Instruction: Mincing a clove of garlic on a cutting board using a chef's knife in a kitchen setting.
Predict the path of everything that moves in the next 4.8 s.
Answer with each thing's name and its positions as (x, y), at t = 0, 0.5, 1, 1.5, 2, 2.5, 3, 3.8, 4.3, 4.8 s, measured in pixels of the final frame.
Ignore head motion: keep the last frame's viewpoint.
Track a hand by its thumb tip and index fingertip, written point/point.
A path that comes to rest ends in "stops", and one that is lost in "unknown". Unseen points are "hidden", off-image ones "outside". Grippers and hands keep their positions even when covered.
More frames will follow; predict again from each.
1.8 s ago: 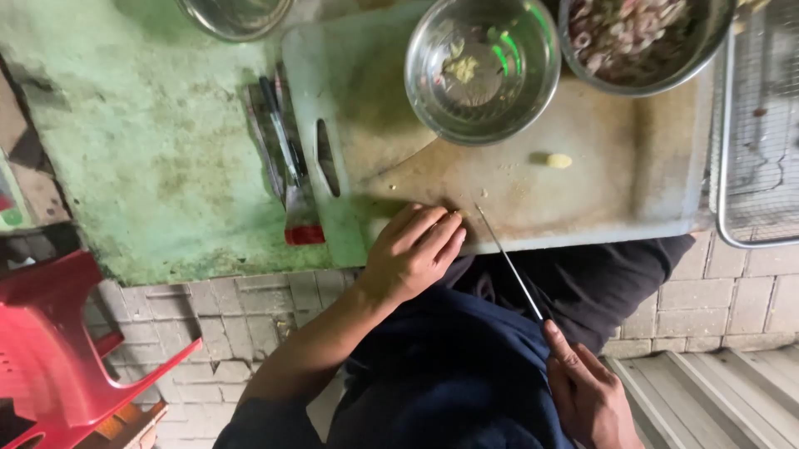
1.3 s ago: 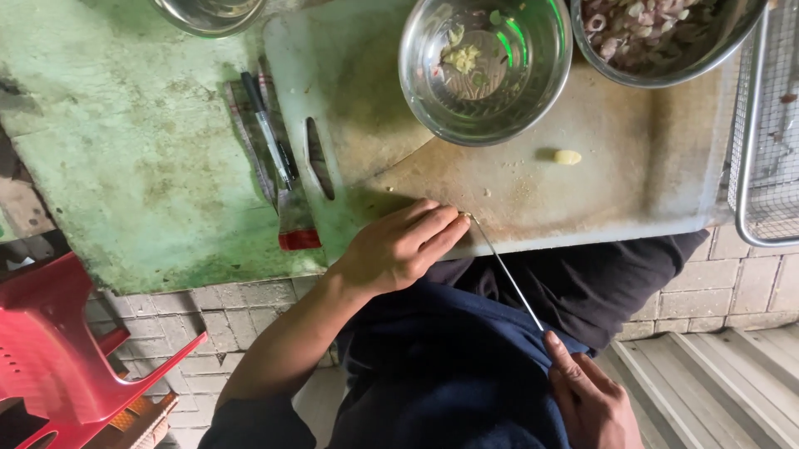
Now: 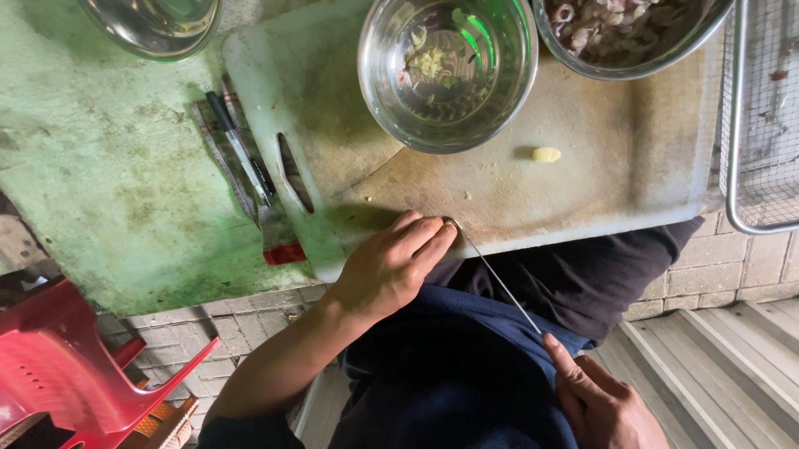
right hand: (559, 383)/(550, 338) (560, 382)/(553, 340) (549, 378)/(546, 334) (554, 385)/(548, 343) (550, 372)/(542, 330) (553, 382)/(546, 342) (555, 377)/(552, 337) (552, 376)/(545, 335) (543, 372)/(535, 329) (555, 377)/(546, 337)

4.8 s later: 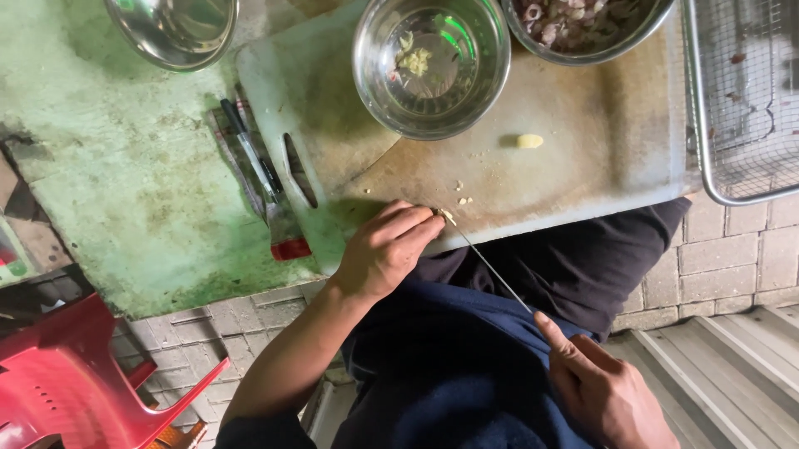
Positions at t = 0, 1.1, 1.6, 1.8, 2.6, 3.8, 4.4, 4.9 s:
chef's knife: (509, 288) (509, 289) (514, 282) (506, 293) (502, 287) (491, 275) (496, 284) (505, 279)
right hand: (556, 361)/(543, 318) (556, 362)/(541, 322) (552, 357)/(545, 312) (551, 362)/(539, 323) (546, 357)/(533, 316) (533, 344)/(523, 302) (541, 354)/(529, 313) (543, 349)/(534, 306)

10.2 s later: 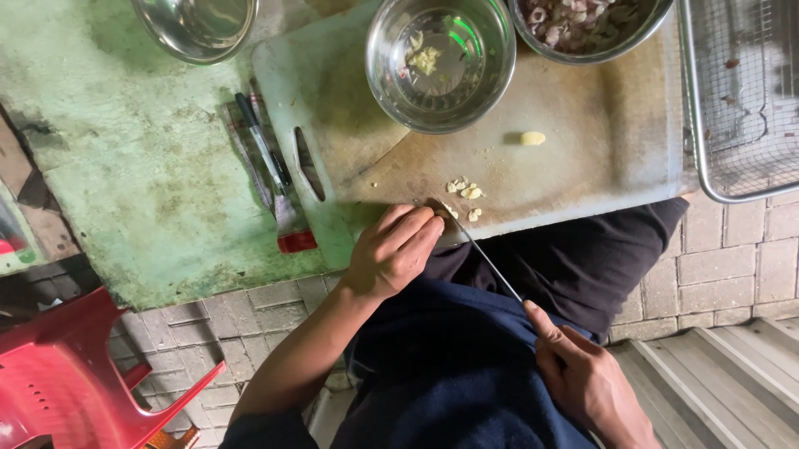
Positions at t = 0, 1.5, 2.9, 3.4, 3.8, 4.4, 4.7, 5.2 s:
chef's knife: (502, 277) (502, 276) (539, 269) (578, 293) (558, 287) (494, 261) (495, 258) (509, 254)
peeled garlic clove: (447, 213) (444, 217) (460, 198) (467, 198) (467, 198) (471, 204) (477, 204) (445, 56)
left hand: (438, 218)/(441, 219) (433, 216)/(434, 217) (456, 207)/(448, 211) (488, 251)/(482, 191) (458, 213)/(452, 178) (472, 217)/(473, 183) (477, 213)/(483, 193) (446, 74)/(438, 38)
right hand: (542, 348)/(532, 303) (538, 347)/(530, 301) (573, 329)/(556, 299) (620, 341)/(593, 326) (585, 344)/(574, 304) (517, 310)/(500, 274) (513, 316)/(508, 272) (527, 314)/(513, 266)

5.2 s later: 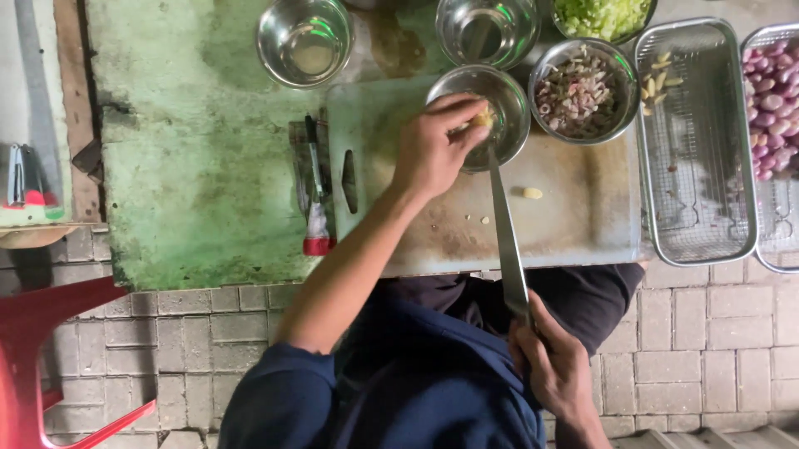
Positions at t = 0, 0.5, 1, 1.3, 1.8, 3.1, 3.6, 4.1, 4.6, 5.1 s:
chef's knife: (513, 274) (536, 316) (509, 313) (533, 289) (576, 301) (533, 307) (526, 311) (527, 305) (537, 272) (534, 309)
peeled garlic clove: (482, 120) (458, 120) stops
peeled garlic clove: (532, 193) (532, 193) (532, 193) (532, 193) (535, 194) (531, 233) stops
left hand: (486, 129)/(485, 103) (482, 194)/(473, 215) (486, 216)/(491, 215) (474, 142)/(490, 130) (520, 185)/(510, 205) (543, 223)/(544, 227) (544, 224)/(546, 226) (545, 221)/(547, 222) (544, 223)/(540, 230) (543, 223)/(547, 227)
right hand: (524, 326)/(515, 286) (553, 371)/(551, 334) (528, 360)/(517, 321) (551, 344)/(546, 302) (579, 361)/(590, 320) (547, 378)/(552, 336) (535, 388)/(542, 339) (537, 377)/(543, 332) (549, 342)/(555, 298) (547, 379)/(552, 335)

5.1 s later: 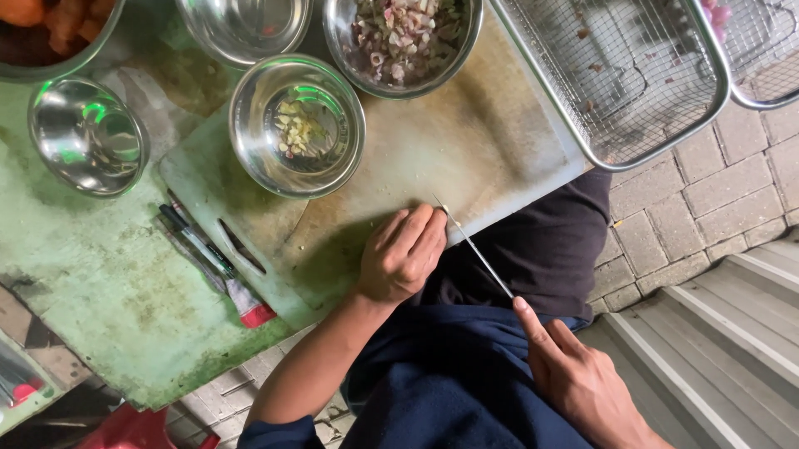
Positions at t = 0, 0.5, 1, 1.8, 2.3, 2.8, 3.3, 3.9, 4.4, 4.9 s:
chef's knife: (496, 276) (473, 238) (490, 266) (470, 236) (492, 272) (465, 233) (491, 271) (469, 234) (487, 270) (467, 237)
right hand: (537, 345)/(520, 303) (515, 305)/(498, 261) (531, 337)/(515, 293) (511, 303)/(493, 262) (536, 347)/(519, 303) (507, 300)/(489, 259) (535, 341)/(516, 300) (507, 301)/(492, 258) (529, 341)/(515, 296) (508, 307)/(491, 261)

